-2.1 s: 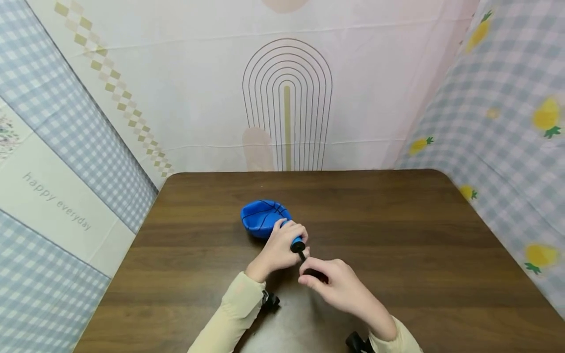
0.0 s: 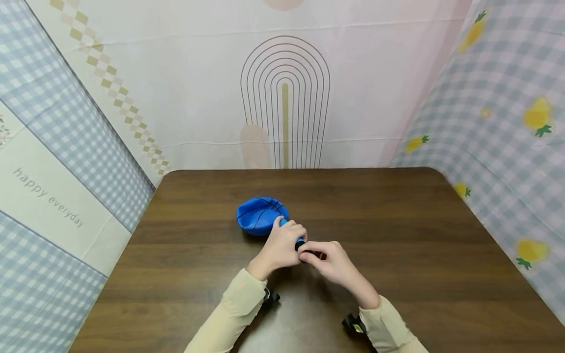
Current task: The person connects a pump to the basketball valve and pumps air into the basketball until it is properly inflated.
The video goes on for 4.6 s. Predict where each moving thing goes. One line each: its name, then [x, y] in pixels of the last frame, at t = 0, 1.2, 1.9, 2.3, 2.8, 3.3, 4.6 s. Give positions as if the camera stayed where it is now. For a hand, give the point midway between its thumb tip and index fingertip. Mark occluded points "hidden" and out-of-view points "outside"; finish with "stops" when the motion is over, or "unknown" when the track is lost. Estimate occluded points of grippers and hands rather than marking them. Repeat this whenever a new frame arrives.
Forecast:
left hand: [309, 249] [306, 249] [304, 251] [305, 251] [304, 256] [300, 242] [304, 242]
right hand: [301, 256] [297, 261] [294, 265] [298, 279] [291, 264] [294, 283] [299, 265]

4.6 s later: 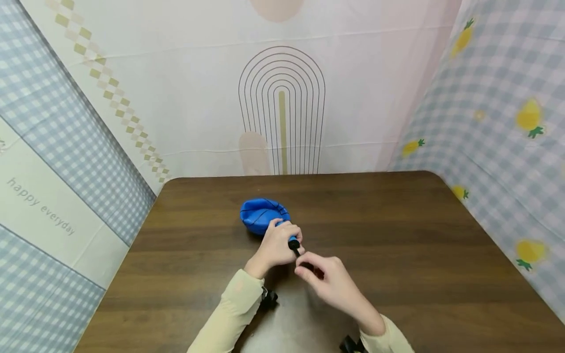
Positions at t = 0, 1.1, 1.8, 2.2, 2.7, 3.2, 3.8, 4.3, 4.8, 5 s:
blue and black hand pump: [293, 242] [292, 240] [291, 236] [289, 238] [288, 239] [288, 231] [291, 236] [293, 244] [289, 242] [289, 240]
left hand: [303, 245] [304, 244] [301, 237] [299, 239] [300, 242] [297, 231] [301, 236] [306, 248] [299, 243] [303, 244]
right hand: [297, 267] [297, 261] [300, 261] [293, 261] [290, 256] [296, 268] [296, 261] [293, 260] [294, 275] [290, 259]

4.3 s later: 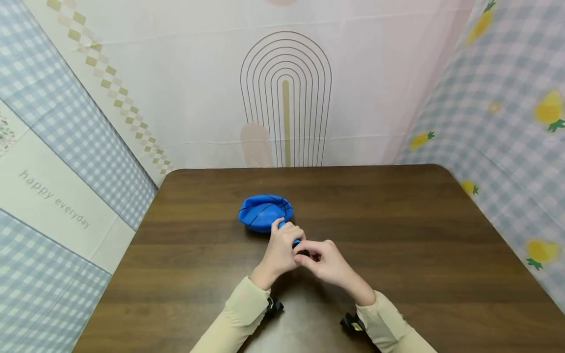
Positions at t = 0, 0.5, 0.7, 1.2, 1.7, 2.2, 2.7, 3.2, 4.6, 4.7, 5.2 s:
blue and black hand pump: [296, 241] [291, 240] [291, 238] [291, 237] [289, 239] [288, 236] [293, 244] [292, 242] [288, 232] [287, 232] [295, 236]
left hand: [309, 245] [302, 240] [305, 241] [302, 238] [302, 243] [301, 236] [306, 246] [305, 243] [298, 229] [297, 229] [305, 233]
right hand: [295, 258] [296, 275] [292, 257] [294, 284] [287, 255] [291, 268] [291, 267] [290, 263] [302, 273] [300, 268] [301, 253]

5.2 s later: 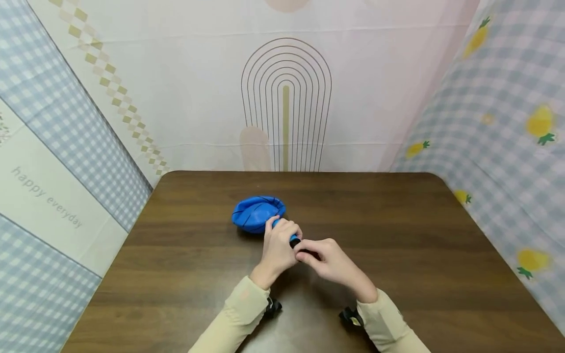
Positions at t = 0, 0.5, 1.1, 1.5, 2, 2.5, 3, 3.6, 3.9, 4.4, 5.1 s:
blue and black hand pump: [293, 240] [287, 238] [282, 232] [294, 241] [284, 233] [288, 235] [294, 241] stops
left hand: [303, 237] [297, 236] [292, 231] [308, 245] [293, 232] [296, 235] [308, 245] [306, 242] stops
right hand: [299, 257] [299, 262] [311, 271] [298, 257] [302, 267] [304, 267] [297, 260] [300, 261] [299, 262] [297, 269] [299, 277]

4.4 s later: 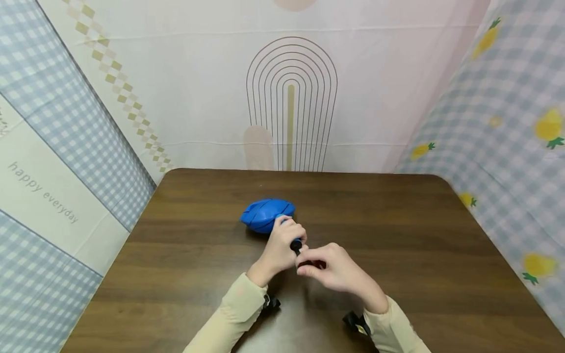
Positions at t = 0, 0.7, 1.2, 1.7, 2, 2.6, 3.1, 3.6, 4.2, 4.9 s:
blue and black hand pump: [296, 244] [296, 242] [304, 246] [303, 248] [307, 248] [298, 240] [295, 240] [304, 247] [289, 235] [294, 239]
left hand: [307, 242] [306, 241] [312, 244] [314, 247] [321, 255] [297, 236] [299, 234] [316, 247] [296, 233] [303, 239]
right hand: [300, 270] [302, 278] [305, 270] [314, 282] [314, 270] [329, 269] [314, 263] [308, 261] [316, 270] [314, 266]

